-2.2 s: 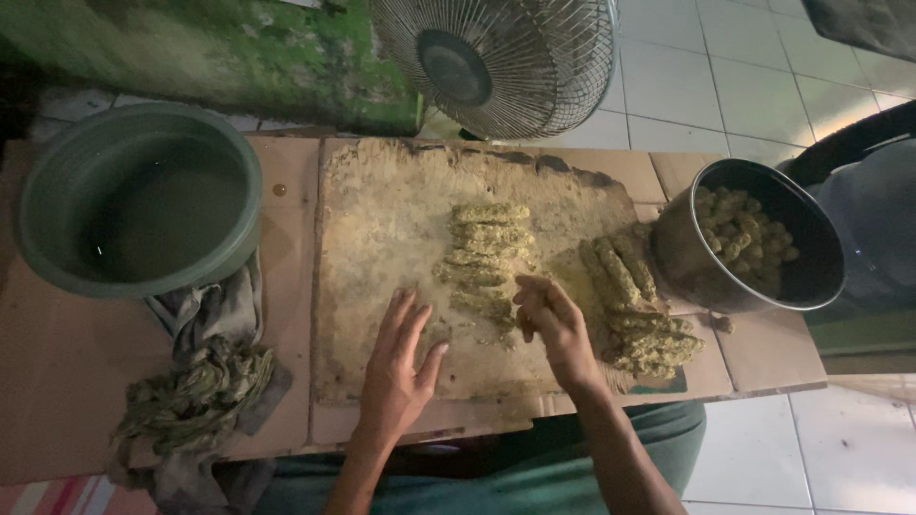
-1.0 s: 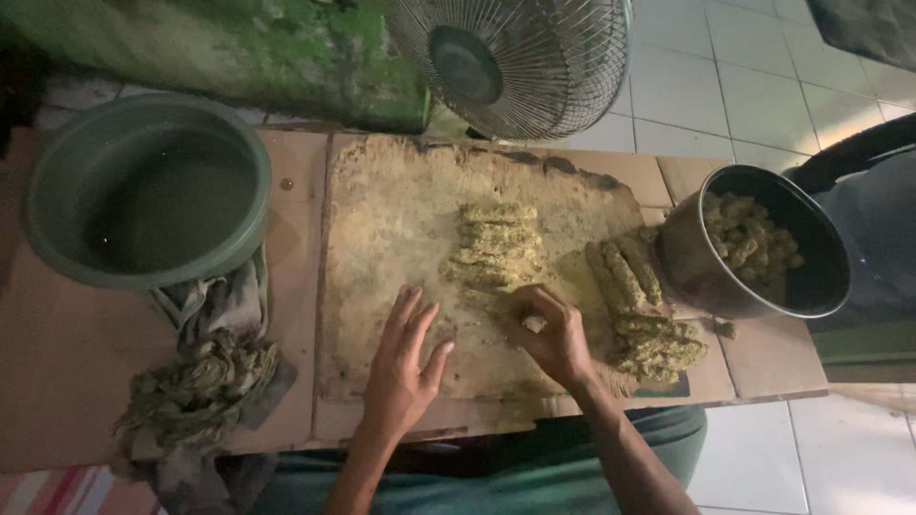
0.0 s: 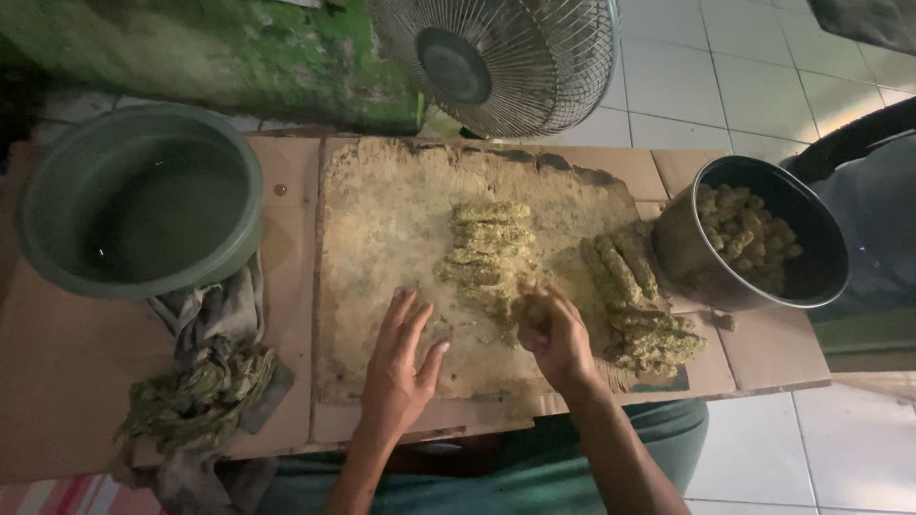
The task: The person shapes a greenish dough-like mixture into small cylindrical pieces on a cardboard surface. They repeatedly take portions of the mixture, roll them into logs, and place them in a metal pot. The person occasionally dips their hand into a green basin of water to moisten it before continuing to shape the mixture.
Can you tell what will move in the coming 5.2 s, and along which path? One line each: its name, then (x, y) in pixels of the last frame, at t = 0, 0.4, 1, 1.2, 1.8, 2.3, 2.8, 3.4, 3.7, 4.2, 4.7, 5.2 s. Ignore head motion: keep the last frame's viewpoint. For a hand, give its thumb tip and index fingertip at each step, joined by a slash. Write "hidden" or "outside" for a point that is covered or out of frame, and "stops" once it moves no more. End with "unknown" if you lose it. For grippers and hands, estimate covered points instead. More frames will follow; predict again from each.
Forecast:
small dough piece: (534, 306) (532, 301) (707, 258) hidden hidden hidden hidden hidden hidden hidden hidden hidden
small dough piece: hidden hidden hidden hidden (516, 303) (539, 302) (544, 301) (595, 293) hidden hidden hidden hidden
small dough piece: hidden hidden hidden hidden hidden hidden hidden hidden hidden (513, 303) (526, 303) (535, 316)
right hand: (545, 293)/(531, 297) (546, 290)/(531, 295) (720, 245)/(672, 233) (571, 276)/(576, 270) (505, 316)/(507, 298) (563, 291)/(541, 296) (554, 282)/(549, 307) (625, 260)/(601, 269) (555, 287)/(552, 263) (504, 316)/(504, 300) (537, 308)/(529, 293) (529, 319)/(527, 307)

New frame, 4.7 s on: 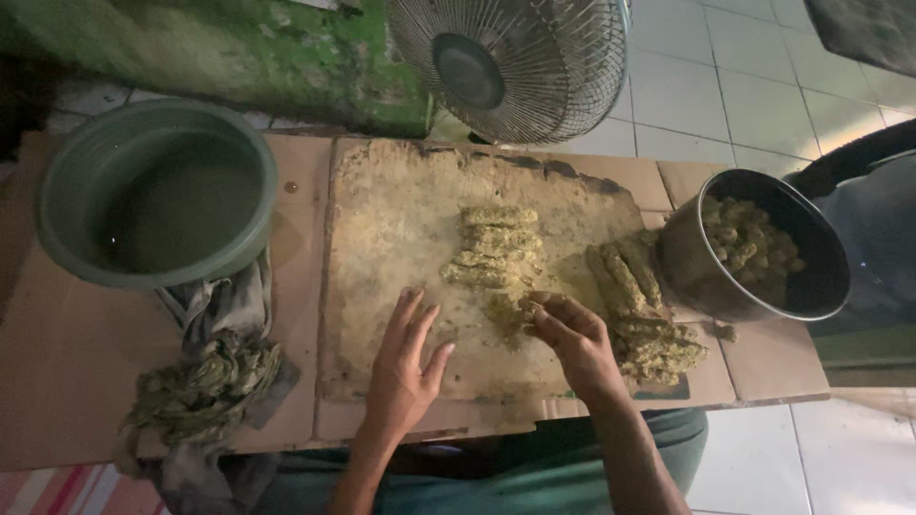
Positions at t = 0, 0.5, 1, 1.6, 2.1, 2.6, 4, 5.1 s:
small dough piece: (531, 308) (539, 321) (551, 306) (554, 313) (710, 270) hidden hidden hidden
right hand: (541, 313)/(533, 297) (533, 324)/(531, 312) (581, 294)/(554, 298) (576, 288)/(568, 320) (745, 257)/(687, 230) (513, 315)/(517, 300) (564, 281)/(557, 316) (575, 286)/(561, 318)

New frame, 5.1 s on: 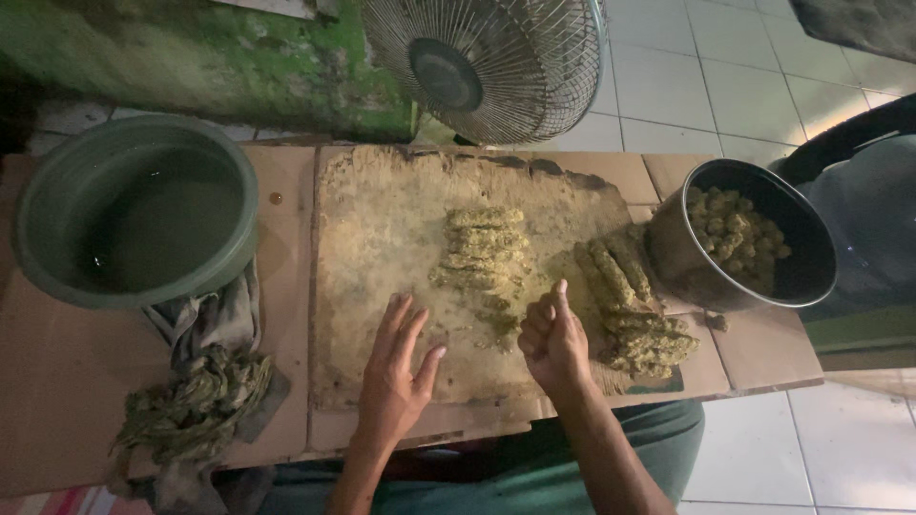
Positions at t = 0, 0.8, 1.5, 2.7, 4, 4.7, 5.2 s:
greenish dough log: (495, 312) (500, 300) (510, 312) (504, 311) (527, 305) stops
right hand: (564, 283)/(552, 316) (510, 308)/(498, 297) (517, 326)/(504, 314) (509, 321)/(501, 309) (548, 274)/(541, 307) (556, 277)/(547, 310) (552, 284)/(547, 308)

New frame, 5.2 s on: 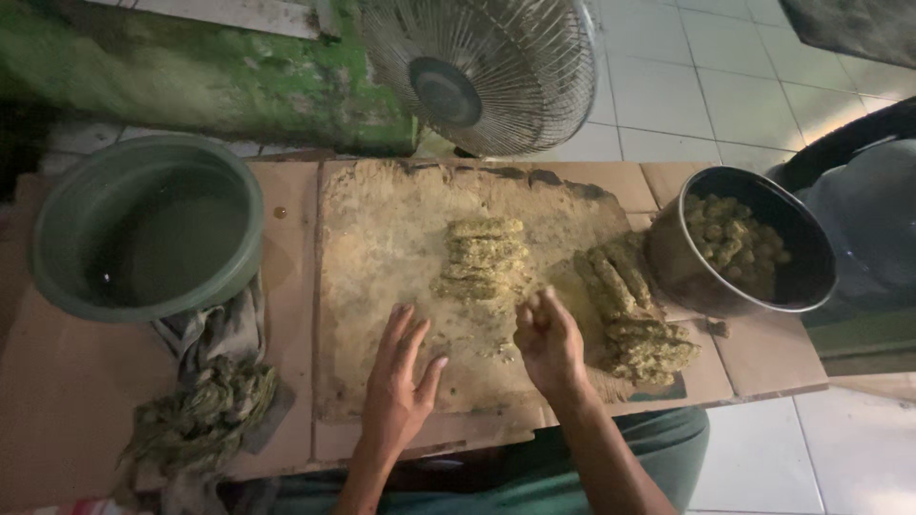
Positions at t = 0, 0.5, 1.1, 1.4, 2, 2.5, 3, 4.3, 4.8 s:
greenish dough log: (468, 289) (468, 289) (468, 289) (468, 289) (468, 289) (475, 291) (483, 314) (473, 317) (473, 317)
right hand: (552, 293)/(548, 317) (661, 242)/(646, 227) (734, 334)/(757, 330) (708, 327)/(725, 331) (670, 286)/(662, 285) (491, 318)/(495, 298) (508, 327)/(505, 311) (549, 289)/(543, 316) (542, 296)/(534, 317)

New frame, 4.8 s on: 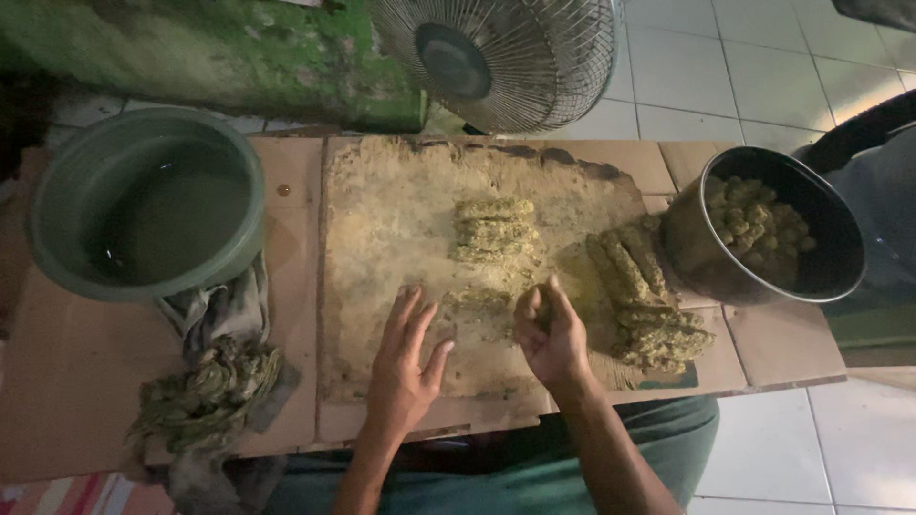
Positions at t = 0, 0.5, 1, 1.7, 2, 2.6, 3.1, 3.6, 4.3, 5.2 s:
small dough piece: hidden hidden hidden (513, 299) (526, 297) (535, 299) (542, 303) (538, 304) (537, 302) hidden
right hand: (552, 280)/(543, 301) (565, 281)/(553, 303) (573, 274)/(571, 264) (510, 311)/(508, 291) (535, 303)/(532, 283) (543, 287)/(538, 294) (563, 282)/(551, 308) (559, 274)/(536, 291) (542, 297)/(540, 303) (683, 233)/(663, 224)

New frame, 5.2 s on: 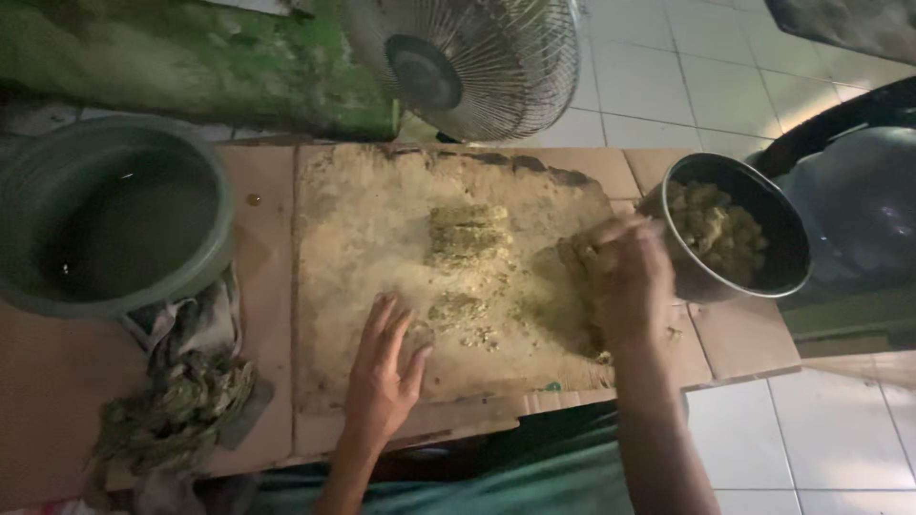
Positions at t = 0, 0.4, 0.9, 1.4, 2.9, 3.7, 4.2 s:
small dough piece: hidden (481, 308) (493, 309) (523, 305) (540, 306) hidden hidden
right hand: (647, 235)/(629, 226) (478, 323)/(475, 295) (491, 314)/(488, 296) (538, 277)/(525, 306) (558, 275)/(543, 299) (478, 324)/(475, 299) (500, 313)/(498, 297)

